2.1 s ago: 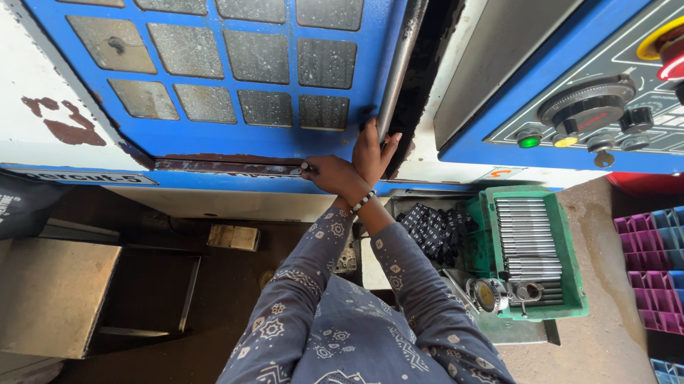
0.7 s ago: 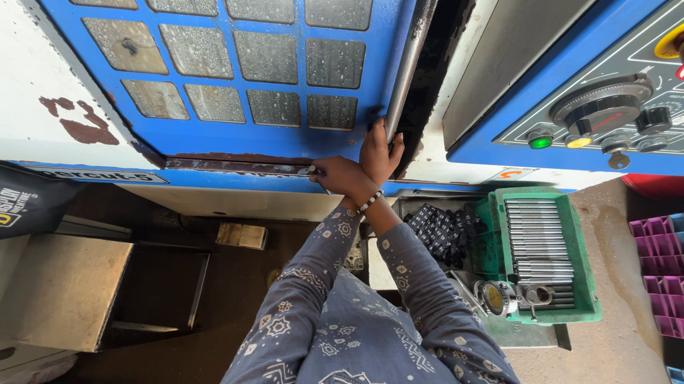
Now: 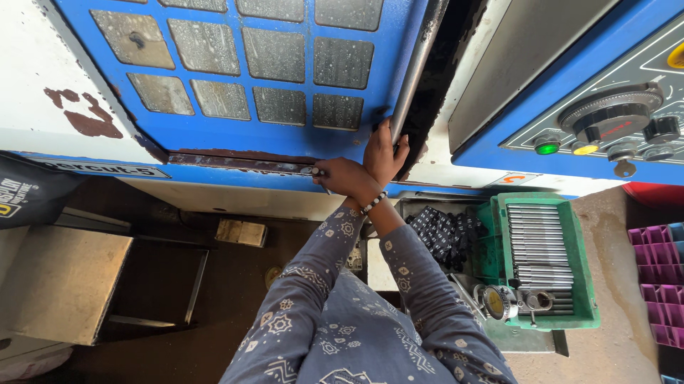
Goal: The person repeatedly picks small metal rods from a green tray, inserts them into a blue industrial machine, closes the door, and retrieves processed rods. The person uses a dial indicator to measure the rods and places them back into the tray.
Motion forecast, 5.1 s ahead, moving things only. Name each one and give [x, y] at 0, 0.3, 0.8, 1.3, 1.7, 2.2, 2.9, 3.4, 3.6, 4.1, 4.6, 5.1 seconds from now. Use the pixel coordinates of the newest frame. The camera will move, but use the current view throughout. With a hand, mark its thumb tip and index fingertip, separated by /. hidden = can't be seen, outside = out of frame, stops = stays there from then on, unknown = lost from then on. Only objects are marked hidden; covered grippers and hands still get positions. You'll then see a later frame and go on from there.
small steel rod (unmachined): [318, 175] [318, 175] [319, 176] [318, 176] [318, 175] [319, 176] [319, 177] [319, 178] [319, 178] [312, 173] [313, 163] [307, 154]
left hand: [406, 137]/[393, 117] [406, 137]/[393, 117] [407, 137]/[392, 117] [407, 137]/[392, 117] [405, 137]/[392, 117] [406, 137]/[393, 117] [406, 137]/[393, 117] [406, 137]/[392, 117] [405, 137]/[392, 117] [403, 142]/[393, 121] [407, 146]/[397, 121] [413, 144]/[412, 133]
right hand: [314, 180]/[318, 177] [314, 180]/[318, 178] [314, 180]/[319, 177] [315, 180]/[318, 177] [315, 180]/[318, 177] [314, 179]/[317, 177] [314, 180]/[318, 176] [314, 180]/[317, 175] [313, 179]/[316, 175] [305, 173]/[307, 166] [303, 157]/[309, 154] [292, 143]/[299, 139]

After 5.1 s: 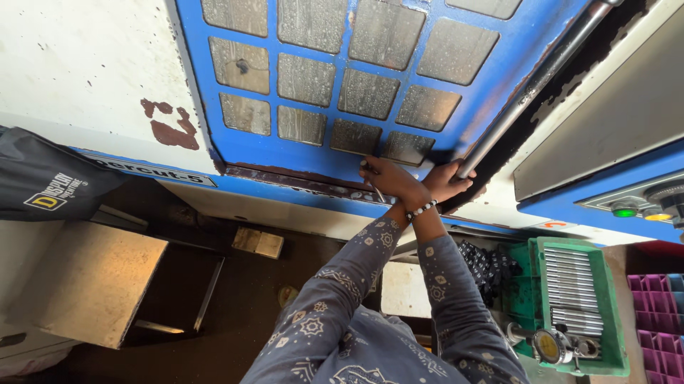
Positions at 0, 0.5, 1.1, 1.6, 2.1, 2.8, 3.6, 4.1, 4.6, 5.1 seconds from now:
right hand: [361, 172]/[365, 168] [359, 182]/[364, 179] [356, 187]/[361, 181] [353, 189]/[358, 182] [352, 188]/[358, 185] [352, 190]/[354, 186] [354, 180]/[357, 181] [356, 191]/[364, 186] stops

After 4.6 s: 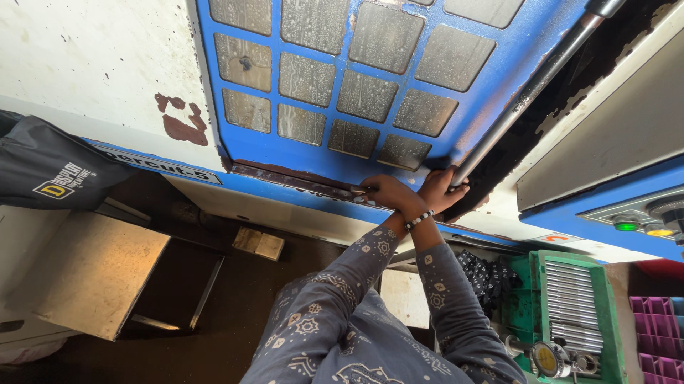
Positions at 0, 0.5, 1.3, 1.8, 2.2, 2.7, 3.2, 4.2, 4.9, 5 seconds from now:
blue sliding machine door with grid windows and bar handle: [368, 96] [368, 96] [368, 96] [368, 96] [368, 96] [362, 85] [348, 72] stops
small steel rod (unmachined): [363, 190] [363, 189] [359, 196] [356, 190] [355, 189] [353, 187] [341, 192] [344, 198] [351, 204] [353, 206]
left hand: [467, 190]/[463, 180] [468, 190]/[463, 181] [466, 186]/[461, 180] [465, 188]/[461, 181] [462, 185]/[458, 179] [459, 186]/[454, 176] [447, 181]/[443, 175] [444, 177]/[442, 172] [438, 172]/[430, 171] [436, 170]/[426, 163]
right hand: [365, 201]/[362, 189] [360, 199]/[364, 190] [365, 204]/[360, 193] [360, 201]/[357, 190] [356, 199]/[357, 190] [356, 195]/[357, 190] [347, 202]/[345, 193] [351, 208]/[347, 199] [362, 212]/[356, 209] [366, 213]/[357, 208]

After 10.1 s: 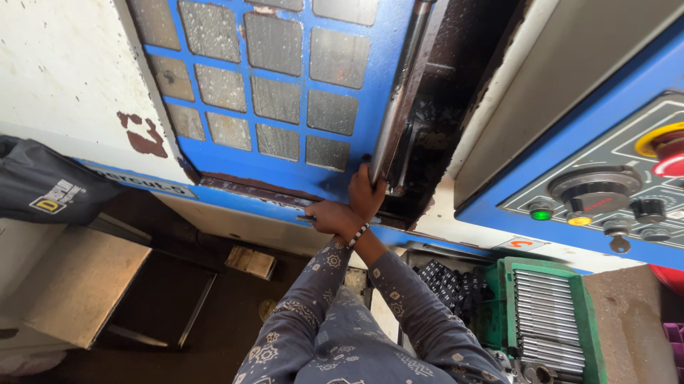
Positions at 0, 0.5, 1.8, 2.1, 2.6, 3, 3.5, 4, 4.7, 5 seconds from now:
blue sliding machine door with grid windows and bar handle: [276, 96] [276, 96] [257, 86] [234, 87] [205, 77] [208, 66] [178, 49] [180, 49] [171, 45] [166, 42]
small steel rod (unmachined): [306, 218] [308, 215] [290, 197] [247, 185] [293, 173] [339, 229] [341, 217] [288, 136] [305, 122] [299, 106]
small steel rod (machined): hidden hidden hidden hidden hidden hidden hidden [288, 106] [305, 115] [299, 125]
left hand: [383, 174]/[375, 170] [386, 177]/[379, 174] [371, 184]/[366, 173] [351, 183]/[344, 168] [326, 165]/[312, 139] [325, 164]/[313, 132] [276, 151]/[259, 118] [218, 139]/[191, 107] [198, 135]/[175, 109] [195, 134]/[176, 111]
right hand: [313, 224]/[312, 220] [310, 218]/[308, 214] [285, 205]/[287, 194] [244, 193]/[246, 184] [286, 176]/[280, 170] [338, 218]/[336, 228] [326, 202]/[322, 202] [298, 105]/[295, 114] [335, 117]/[318, 113] [323, 95]/[308, 107]

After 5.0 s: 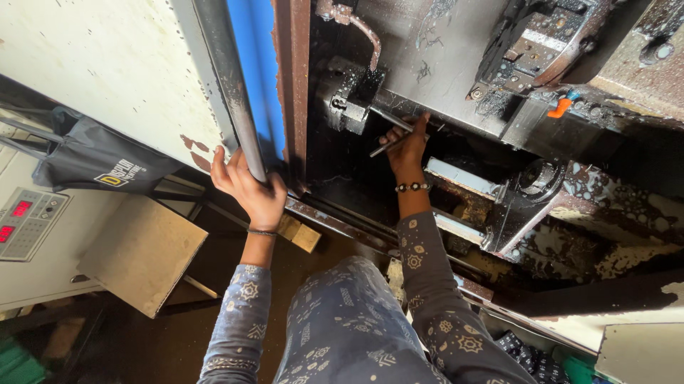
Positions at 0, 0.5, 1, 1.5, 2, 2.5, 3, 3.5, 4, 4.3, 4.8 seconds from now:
blue sliding machine door with grid windows and bar handle: [251, 80] [251, 80] [251, 80] [251, 80] [251, 80] [269, 116] [330, 179] [406, 286] [412, 309] [412, 309] hidden
small steel rod (unmachined): [393, 119] [382, 116] [376, 113] [382, 110] [385, 112] hidden hidden hidden hidden hidden hidden
small steel rod (machined): [389, 145] [370, 142] [378, 141] [376, 125] [374, 124] [531, 336] outside [512, 349] [399, 382] outside outside
left hand: [269, 174]/[249, 149] [270, 175]/[252, 152] [267, 175]/[250, 148] [268, 176]/[255, 153] [272, 172]/[265, 161] [277, 160]/[269, 152] [359, 191]/[358, 176] [480, 274]/[482, 253] [360, 335]/[360, 323] outside outside
right hand: [430, 111]/[405, 122] [404, 108]/[393, 117] [389, 105]/[408, 124] [354, 111]/[398, 112] [359, 110]/[396, 111] [520, 340]/[535, 327] outside [500, 354]/[511, 352] [471, 361]/[496, 353] outside outside

